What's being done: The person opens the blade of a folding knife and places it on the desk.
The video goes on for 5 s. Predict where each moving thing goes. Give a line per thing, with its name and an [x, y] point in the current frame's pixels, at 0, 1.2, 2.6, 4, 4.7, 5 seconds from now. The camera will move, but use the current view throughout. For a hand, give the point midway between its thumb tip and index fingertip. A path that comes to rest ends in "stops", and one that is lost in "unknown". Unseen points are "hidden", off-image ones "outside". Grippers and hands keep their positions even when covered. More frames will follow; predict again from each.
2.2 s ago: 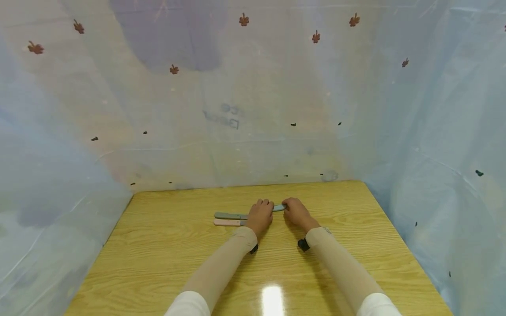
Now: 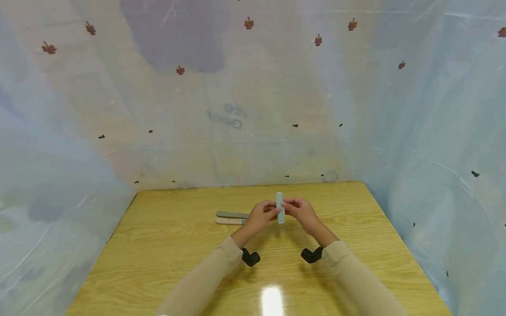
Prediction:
light blue folding knife: [280, 208] [264, 225] [257, 229] [242, 229] [238, 229] [237, 229]
left hand: [277, 208] [260, 224] [253, 229] [236, 227] [229, 228] [227, 228]
right hand: [279, 204] [264, 220] [263, 229] [261, 233] [257, 232] [257, 232]

